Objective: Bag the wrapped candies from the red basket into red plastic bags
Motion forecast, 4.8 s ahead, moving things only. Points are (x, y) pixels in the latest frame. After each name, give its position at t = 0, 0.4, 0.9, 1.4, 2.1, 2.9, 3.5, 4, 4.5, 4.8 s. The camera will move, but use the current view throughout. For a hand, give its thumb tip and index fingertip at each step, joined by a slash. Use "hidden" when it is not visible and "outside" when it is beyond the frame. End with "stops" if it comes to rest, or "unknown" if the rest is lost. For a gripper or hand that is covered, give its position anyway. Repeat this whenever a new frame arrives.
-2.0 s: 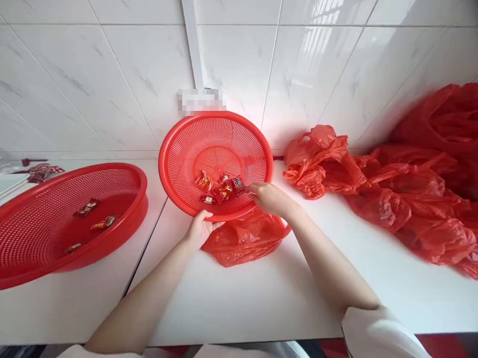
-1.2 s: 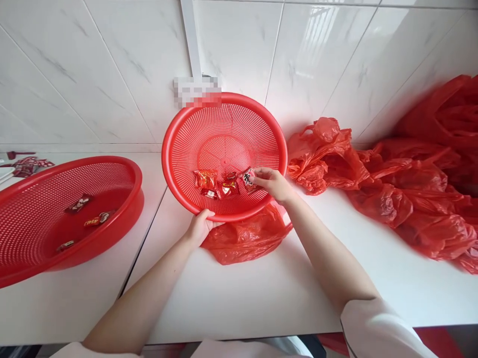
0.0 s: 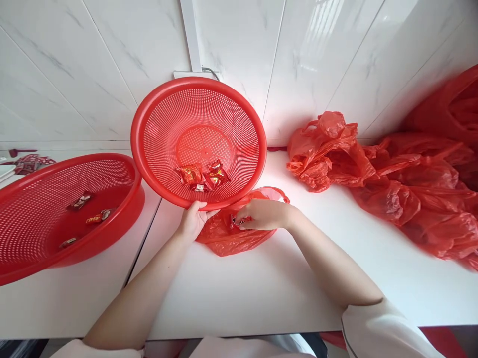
red perforated plastic basket: (199, 144) (244, 140) (210, 132) (203, 136) (219, 140) (207, 137) (256, 157) (214, 166) stops
orange-red candy packet: (190, 175) (190, 175) (190, 175) (190, 175) (190, 175) (190, 175) (232, 196) (237, 186) (241, 183) (229, 197)
small red and white candy: (199, 187) (221, 190) (238, 196) (261, 221) stops
left hand: (208, 203)/(212, 201) (228, 219)/(230, 204) (213, 207)/(218, 194) (210, 205)/(214, 200) (212, 206)/(219, 195) (208, 204)/(213, 196) (223, 214)/(230, 207) (188, 193)/(197, 192) (175, 188)/(158, 180) (224, 211)/(225, 211)
right hand: (243, 223)/(236, 228) (227, 207)/(216, 191) (236, 200)/(230, 182) (253, 188)/(245, 191) (248, 193)/(243, 196) (247, 195)/(244, 200) (242, 192)/(229, 177) (240, 191)/(237, 182) (243, 186)/(238, 176) (236, 207)/(228, 195)

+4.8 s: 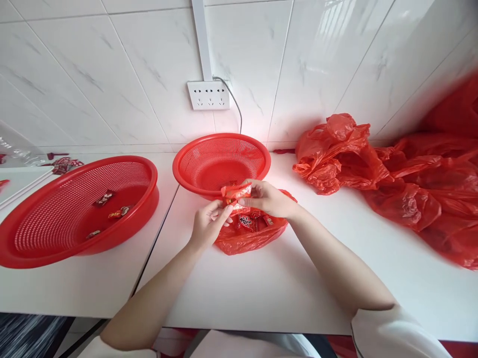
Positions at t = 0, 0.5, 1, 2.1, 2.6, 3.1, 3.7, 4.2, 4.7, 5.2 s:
red perforated plastic basket: (222, 166) (222, 166) (222, 166) (222, 166) (222, 166) (222, 166) (222, 166) (222, 161) (245, 149) (213, 165)
orange-red candy packet: (236, 194) (246, 213) (241, 199) (241, 212) (239, 207) (236, 201) (249, 197) (261, 212) stops
dark red candy packet with gold print: (228, 187) (228, 187) (228, 187) (228, 187) (228, 187) (228, 187) (228, 187) (228, 187) (236, 202) (255, 181)
left hand: (231, 208)/(232, 209) (239, 217)/(235, 226) (237, 213)/(238, 215) (228, 208)/(227, 215) (235, 213)/(236, 213) (238, 215)/(237, 213) (210, 192)/(224, 206) (216, 202)/(221, 199) (226, 206)/(232, 199) (194, 192)/(205, 192)
right hand: (242, 204)/(235, 193) (243, 202)/(243, 206) (243, 188)/(244, 195) (239, 205)/(241, 207) (241, 196)/(241, 199) (240, 210)/(233, 190) (253, 194)/(248, 188) (263, 178)/(261, 180) (237, 220)/(229, 195) (250, 188)/(251, 195)

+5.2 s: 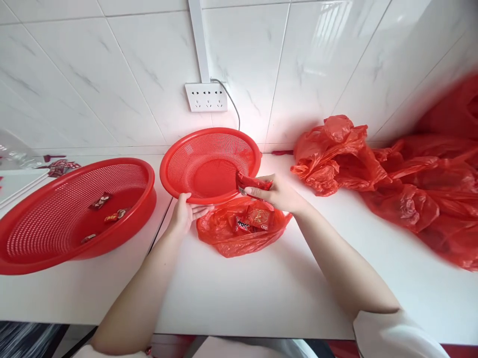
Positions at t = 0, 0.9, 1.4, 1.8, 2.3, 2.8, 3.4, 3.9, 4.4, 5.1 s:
dark red candy packet with gold print: (252, 184) (236, 215) (238, 221) (246, 236) (247, 236) (247, 221) (239, 218) (237, 221) (235, 227) (235, 219)
left hand: (192, 194)/(203, 194) (245, 219)/(245, 223) (251, 235)/(245, 234) (257, 249)/(252, 246) (253, 240)/(250, 244) (240, 220)/(237, 230) (233, 211)/(229, 228) (228, 211)/(224, 227) (214, 215)/(200, 219) (211, 204)/(211, 202)
right hand: (248, 190)/(249, 197) (252, 235)/(247, 205) (252, 229)/(247, 231) (250, 234)/(249, 244) (252, 233)/(248, 246) (247, 241)/(248, 252) (243, 248)/(247, 258) (243, 250)/(247, 258) (244, 255)/(236, 248) (287, 205)/(288, 187)

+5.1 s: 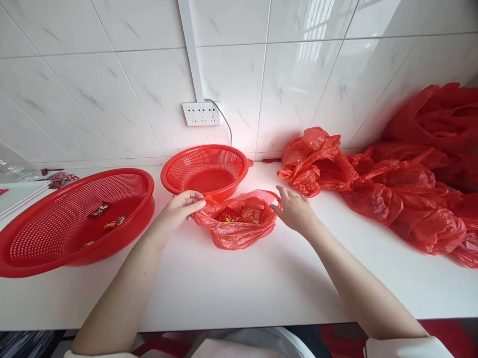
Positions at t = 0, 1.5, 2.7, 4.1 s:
red plastic bag: (238, 220) (231, 206) (235, 210) (256, 216)
left hand: (206, 204)/(206, 203) (233, 168)/(241, 184) (237, 185)/(236, 182) (221, 202)/(222, 197)
right hand: (274, 205)/(275, 189) (255, 174)/(251, 166) (248, 179)/(249, 178) (261, 198)/(266, 187)

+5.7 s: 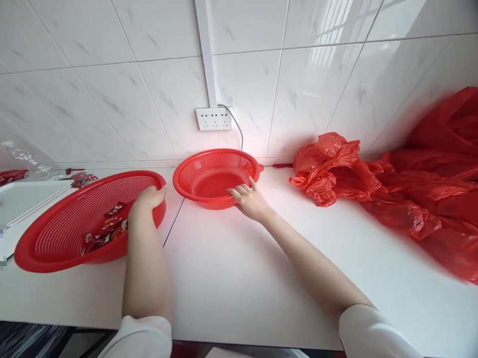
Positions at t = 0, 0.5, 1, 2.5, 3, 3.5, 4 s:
red perforated plastic basket: (217, 178) (187, 135) (55, 227) (100, 204) stops
red perforated plastic basket: hidden (139, 203) (206, 179) stops
red plastic bag: hidden hidden hidden hidden (345, 172) (400, 141) (359, 165)
right hand: (236, 200)/(228, 194) (235, 180)/(222, 184) (124, 228)/(113, 237) (259, 175)/(250, 171) (340, 183)/(339, 179) (376, 154)/(369, 144) (336, 173)/(337, 175)

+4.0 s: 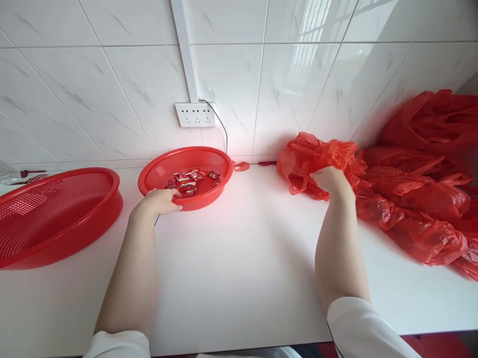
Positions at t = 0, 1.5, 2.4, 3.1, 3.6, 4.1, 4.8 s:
red plastic bag: (336, 164) (235, 204) (237, 221) (223, 228) (223, 232) (224, 237) (229, 240)
left hand: (181, 208)/(180, 196) (222, 184)/(227, 192) (224, 226)/(218, 242) (218, 235)/(211, 234) (227, 251)/(221, 220) (225, 244)/(221, 218) (196, 200)/(208, 201)
right hand: (316, 172)/(316, 174) (247, 209)/(230, 208) (252, 193)/(252, 186) (252, 219)/(246, 209) (228, 240)/(225, 219) (231, 239)/(222, 228) (235, 219)/(228, 219)

